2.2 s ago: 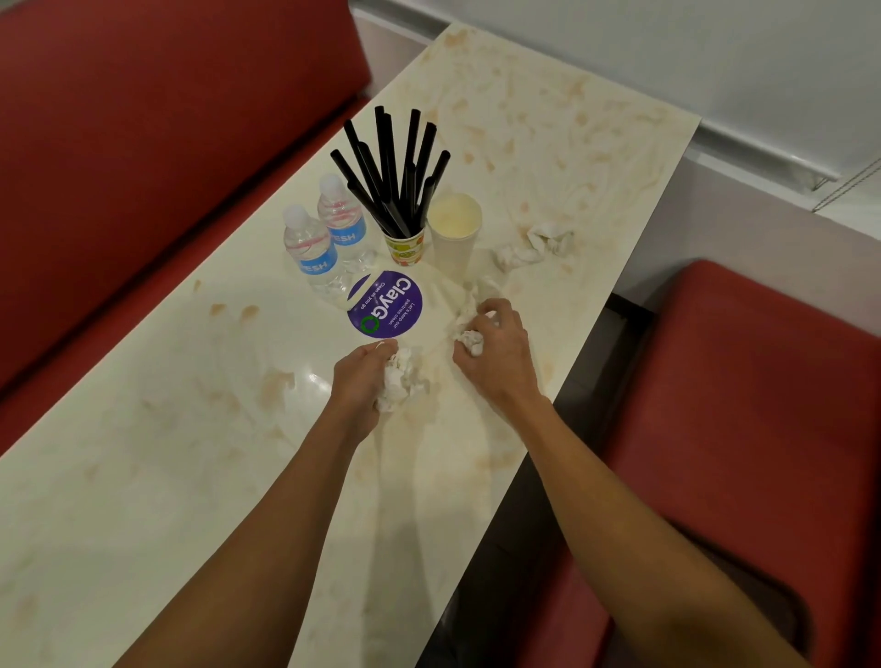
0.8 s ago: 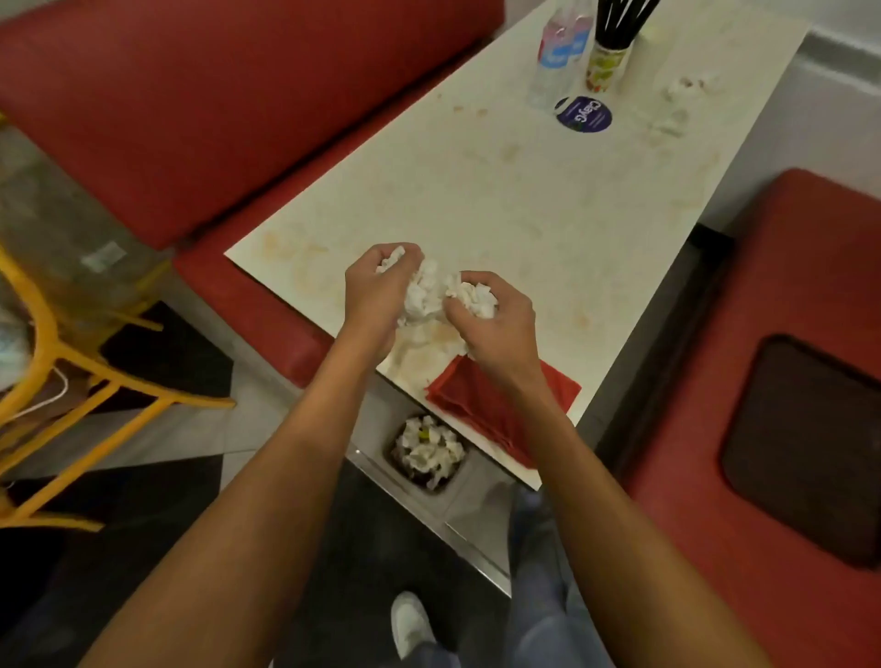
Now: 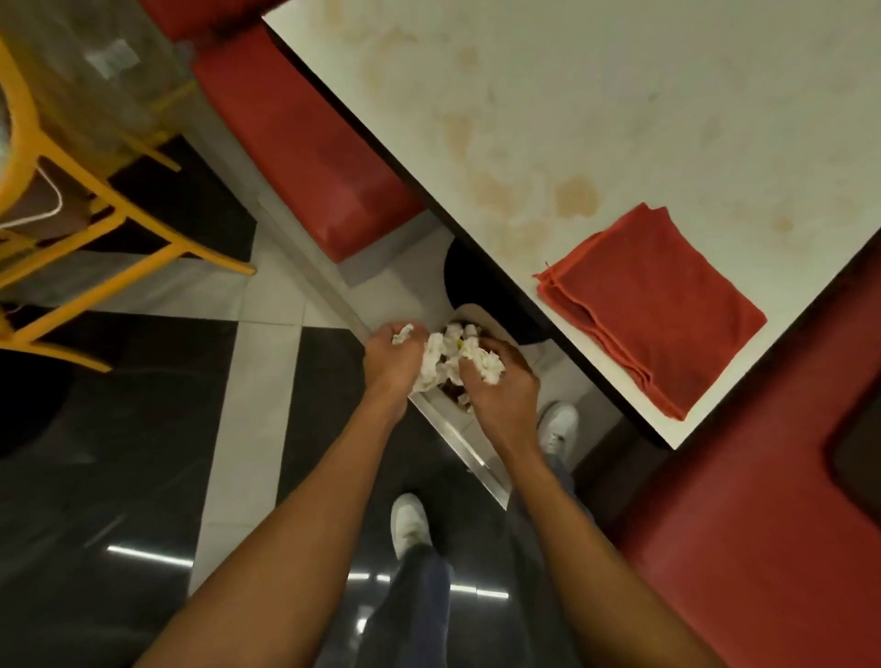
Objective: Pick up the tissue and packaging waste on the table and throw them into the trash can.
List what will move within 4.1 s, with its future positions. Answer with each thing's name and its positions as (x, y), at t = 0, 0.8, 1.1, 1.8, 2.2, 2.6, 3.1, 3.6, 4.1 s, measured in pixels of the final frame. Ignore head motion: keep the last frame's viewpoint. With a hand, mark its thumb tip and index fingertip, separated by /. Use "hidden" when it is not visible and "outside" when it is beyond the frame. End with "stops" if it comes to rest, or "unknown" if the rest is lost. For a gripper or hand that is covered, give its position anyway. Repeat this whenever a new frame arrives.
crumpled white tissue: (424, 355) (451, 336) hidden hidden hidden hidden hidden hidden hidden
left hand: (420, 328)/(417, 325) (459, 347)/(454, 346) (442, 345)/(446, 336) (440, 339)/(445, 336) (426, 320)/(439, 311) (509, 220)/(538, 209) outside outside outside
right hand: (464, 361)/(472, 342) (473, 349)/(483, 336) (458, 356)/(470, 335) (476, 364)/(488, 339) (466, 373)/(477, 338) (584, 309)/(576, 263) outside outside outside

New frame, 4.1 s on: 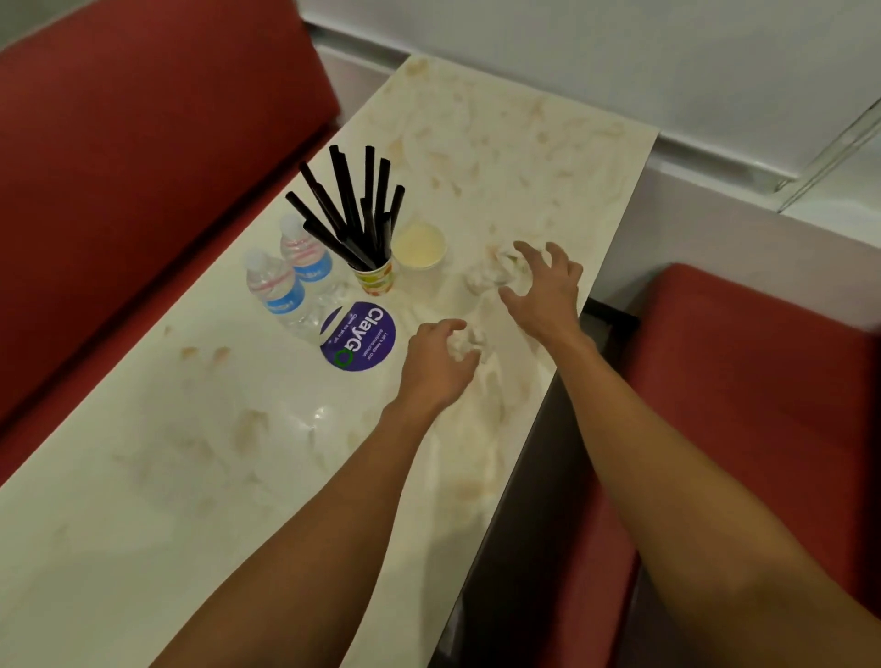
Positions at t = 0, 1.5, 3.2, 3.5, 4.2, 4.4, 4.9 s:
small crumpled tissue scrap: (471, 343) (368, 446) outside hidden hidden hidden hidden
crumpled stained tissue: (496, 270) (399, 455) outside outside hidden hidden hidden
left hand: (476, 351)/(463, 324) (359, 461)/(357, 441) outside unknown
right hand: (503, 291)/(517, 250) (389, 456)/(391, 444) outside outside outside outside outside

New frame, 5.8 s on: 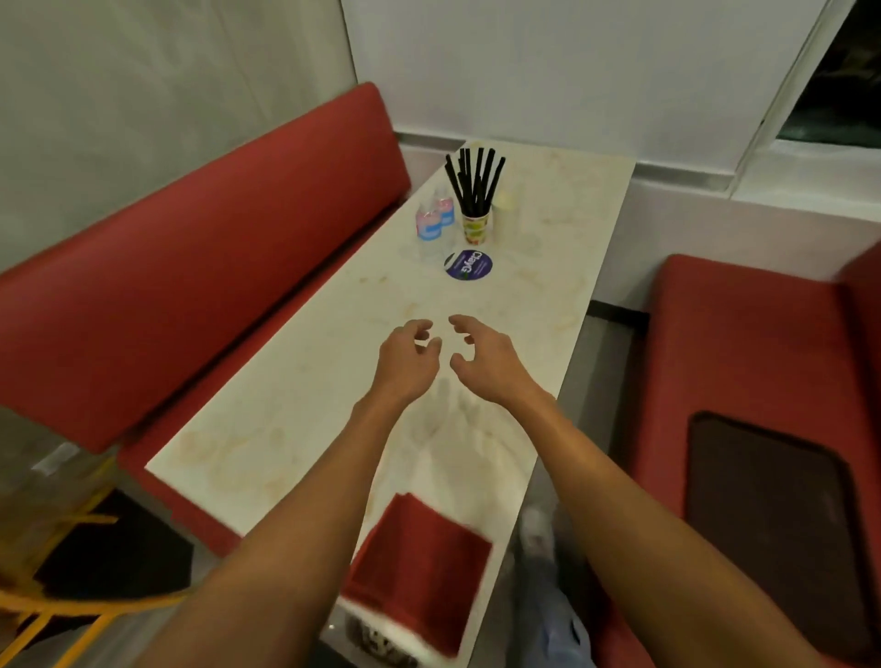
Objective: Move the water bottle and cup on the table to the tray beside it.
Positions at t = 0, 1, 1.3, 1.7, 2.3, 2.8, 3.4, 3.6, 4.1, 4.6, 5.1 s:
small water bottle with blue label: (429, 230) (429, 230) (428, 235) (424, 240) (437, 261) (534, 292) (698, 388) (718, 419) (736, 445) (735, 467) (732, 466)
small water bottle with blue label: (445, 213) (445, 213) (442, 213) (438, 212) (460, 251) (563, 289) (741, 389) (762, 410) (773, 427) (758, 435) (754, 433)
left hand: (437, 338)/(429, 321) (441, 208)/(414, 200) (436, 206)/(420, 203) (427, 210)/(416, 209) (443, 231)/(432, 227) (549, 258)/(542, 248) (734, 362)/(728, 352) (754, 397)/(744, 389) (774, 426)/(762, 419) (764, 453)/(765, 440) (764, 460)/(753, 434)
right hand: (456, 357)/(455, 318) (464, 211)/(450, 189) (451, 222)/(434, 184) (448, 214)/(434, 184) (466, 233)/(465, 222) (570, 263)/(573, 255) (755, 363)/(764, 357) (772, 389)/(779, 382) (779, 413)/(787, 409) (769, 428)/(774, 424) (756, 419)/(765, 419)

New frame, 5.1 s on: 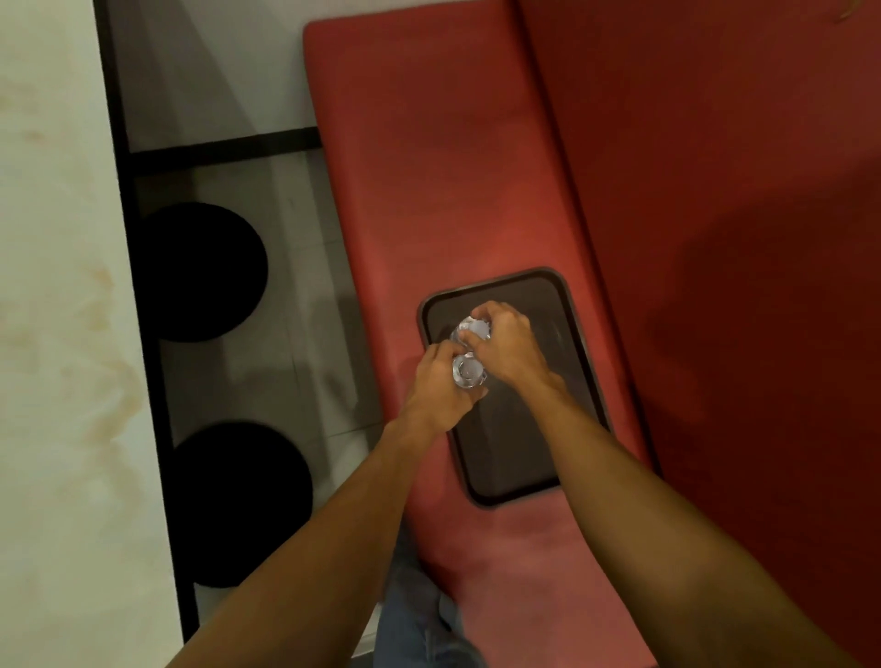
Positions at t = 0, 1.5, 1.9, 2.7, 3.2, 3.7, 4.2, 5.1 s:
printed cup of black straws: outside outside outside outside outside (436, 371) (511, 298) (492, 308)
cream paper cup: outside outside outside outside (67, 319) (513, 352) (562, 294) (529, 302)
left hand: (484, 391)/(467, 354) outside outside outside outside (470, 380)/(448, 350) (529, 312)/(517, 284) (487, 325)/(493, 304)
right hand: (463, 334)/(474, 321) outside outside outside (28, 396)/(43, 247) (489, 401)/(530, 312) (546, 318)/(580, 271) (513, 321)/(545, 284)

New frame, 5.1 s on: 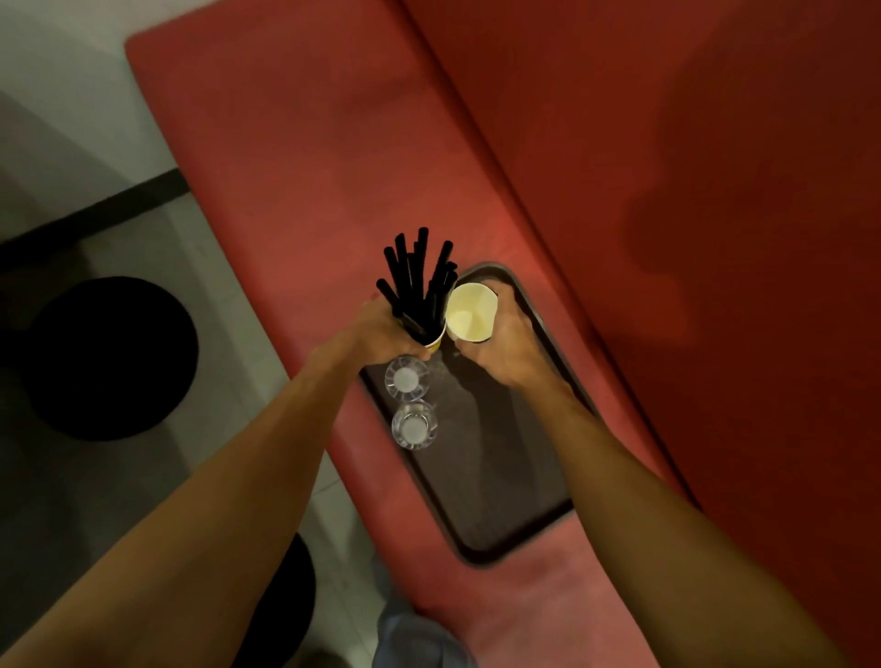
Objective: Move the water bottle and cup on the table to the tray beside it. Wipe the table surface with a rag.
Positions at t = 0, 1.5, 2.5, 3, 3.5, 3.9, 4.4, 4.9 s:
printed cup of black straws: (427, 336) (418, 359) stops
cream paper cup: (471, 315) (474, 336) stops
left hand: (425, 359)/(425, 331) outside outside outside outside outside outside outside
right hand: (456, 345)/(483, 289) outside outside outside outside outside outside outside

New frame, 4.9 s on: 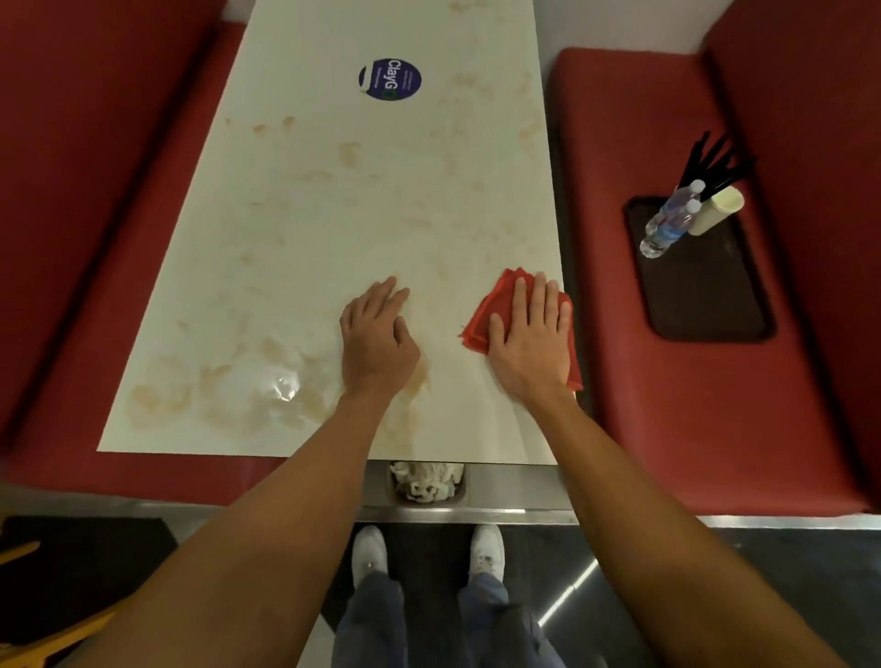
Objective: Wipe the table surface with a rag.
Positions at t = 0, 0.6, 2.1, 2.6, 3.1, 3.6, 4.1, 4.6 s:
folded red rag: (523, 328) (476, 362) (489, 356) (449, 334) (434, 344) (457, 355) (454, 378) (457, 407)
left hand: (391, 324)/(402, 294) (359, 335)/(367, 304) (322, 329)/(326, 297) (322, 330)/(325, 297) (319, 329)/(324, 298) (308, 333)/(316, 302) (305, 343)/(311, 311) (303, 342)/(312, 311)
right hand: (500, 315)/(530, 282) (416, 348)/(442, 306) (432, 336)/(453, 295) (385, 324)/(398, 283) (368, 355)/(366, 309) (387, 361)/(389, 314) (381, 369)/(402, 323) (382, 426)/(383, 371)

